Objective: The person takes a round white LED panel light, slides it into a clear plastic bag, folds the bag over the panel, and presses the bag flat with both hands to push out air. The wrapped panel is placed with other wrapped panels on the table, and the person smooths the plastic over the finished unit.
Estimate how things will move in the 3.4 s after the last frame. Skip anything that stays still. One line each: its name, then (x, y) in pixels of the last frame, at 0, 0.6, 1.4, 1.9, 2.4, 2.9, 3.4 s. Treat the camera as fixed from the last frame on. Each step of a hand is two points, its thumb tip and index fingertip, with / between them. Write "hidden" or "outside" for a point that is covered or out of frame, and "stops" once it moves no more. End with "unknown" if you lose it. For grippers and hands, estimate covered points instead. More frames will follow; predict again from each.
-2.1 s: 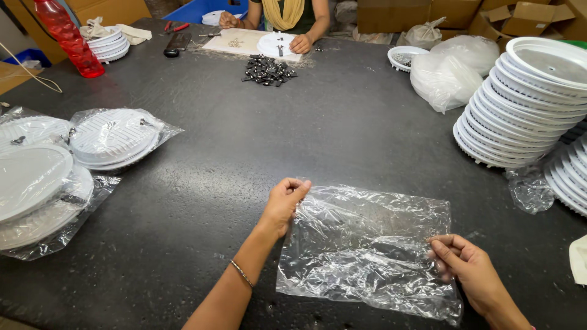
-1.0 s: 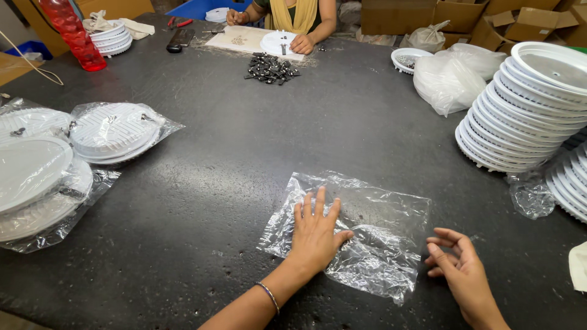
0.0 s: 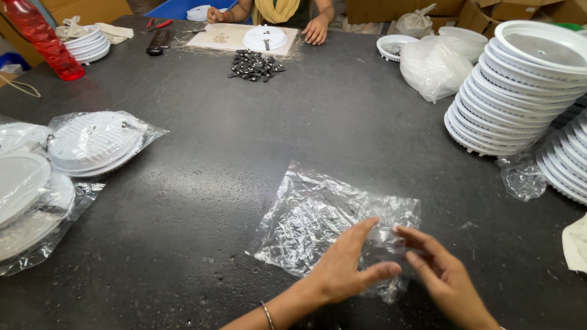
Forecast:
clear plastic bag: (332, 229) (331, 222) (374, 235) (397, 256) (411, 266) (361, 235) (398, 277)
left hand: (390, 271)/(372, 220) (352, 229)/(361, 213) (419, 328)/(432, 320) outside/(470, 319) (357, 230)/(353, 229) (301, 189)/(296, 190) (361, 239)/(359, 238)
right hand: (410, 256)/(401, 230) (406, 258)/(402, 244) (386, 280)/(377, 252) (385, 270)/(395, 229) (385, 270)/(396, 218) (387, 270)/(399, 219) (387, 283)/(381, 236)

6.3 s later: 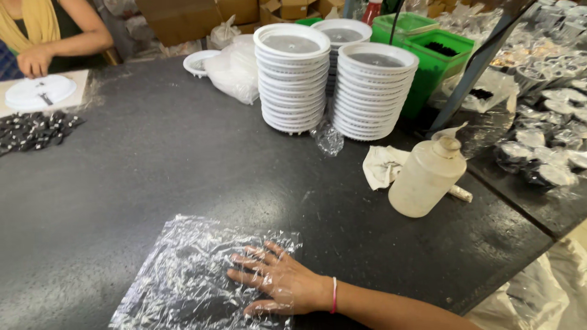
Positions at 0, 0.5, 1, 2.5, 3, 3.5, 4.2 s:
clear plastic bag: (206, 277) (208, 284) (225, 280) (241, 270) (237, 263) stops
right hand: (249, 316)/(230, 272) (249, 314)/(229, 271) (259, 306)/(235, 270) (294, 277)/(284, 265) (292, 278)/(276, 258) (290, 285)/(274, 260) (288, 287)/(275, 258)

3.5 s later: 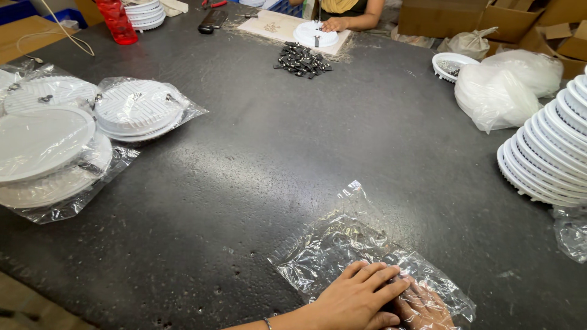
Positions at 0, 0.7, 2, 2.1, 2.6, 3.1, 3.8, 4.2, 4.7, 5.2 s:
right hand: (390, 321)/(393, 287) (388, 322)/(395, 286) (391, 319)/(395, 286) (390, 319)/(394, 287) (394, 312)/(392, 287) (393, 308)/(392, 285) (392, 304)/(391, 282) (391, 298)/(389, 279) (390, 298)/(386, 278) (393, 306)/(391, 285)

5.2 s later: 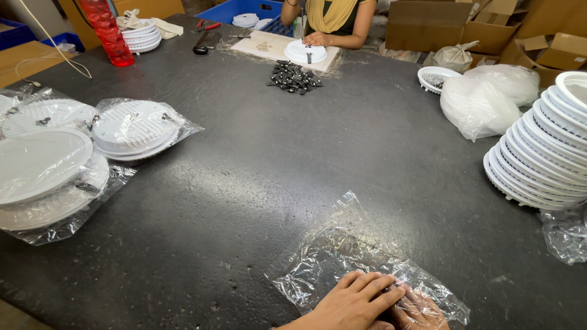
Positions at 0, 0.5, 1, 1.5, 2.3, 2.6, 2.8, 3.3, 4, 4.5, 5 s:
right hand: (393, 317)/(390, 296) (393, 316)/(391, 295) (391, 320)/(390, 296) (391, 321)/(390, 296) (394, 321)/(392, 298) (394, 323)/(391, 297) (395, 322)/(391, 296) outside/(386, 298) (390, 329)/(389, 301) stops

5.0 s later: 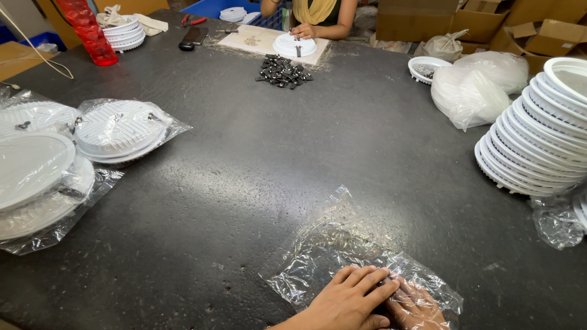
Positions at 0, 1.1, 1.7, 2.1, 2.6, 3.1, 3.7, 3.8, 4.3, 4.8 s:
left hand: (389, 322)/(395, 283) (389, 322)/(395, 282) (389, 322)/(395, 282) (389, 322)/(395, 282) (389, 321)/(395, 281) (390, 321)/(395, 281) (390, 321)/(396, 279) (391, 320)/(398, 276) (306, 209)/(292, 161) (359, 255)/(344, 195)
right hand: (387, 316)/(385, 289) (385, 318)/(384, 290) (386, 316)/(385, 289) (387, 315)/(386, 289) (385, 317)/(385, 289) (385, 319)/(385, 289) (383, 320)/(386, 286) (380, 323)/(382, 286) outside/(370, 283) outside/(371, 281)

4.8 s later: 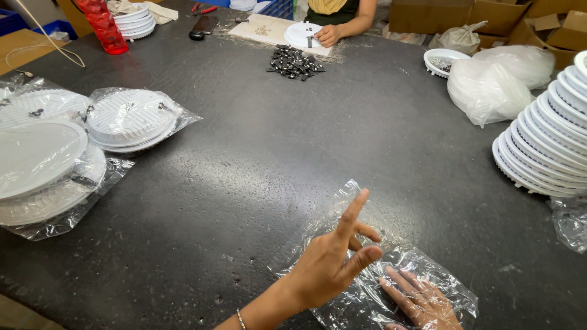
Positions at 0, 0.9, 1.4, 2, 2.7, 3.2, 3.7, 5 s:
clear plastic bag: (369, 262) (374, 278) (373, 279) (376, 272) stops
left hand: (375, 251)/(360, 190) (381, 304)/(382, 263) stops
right hand: (385, 328)/(381, 278) (383, 324)/(381, 277) (383, 321)/(381, 277) (391, 301)/(386, 275) (393, 304)/(383, 276) (392, 304)/(384, 277) (391, 305)/(383, 276) (395, 299)/(388, 273)

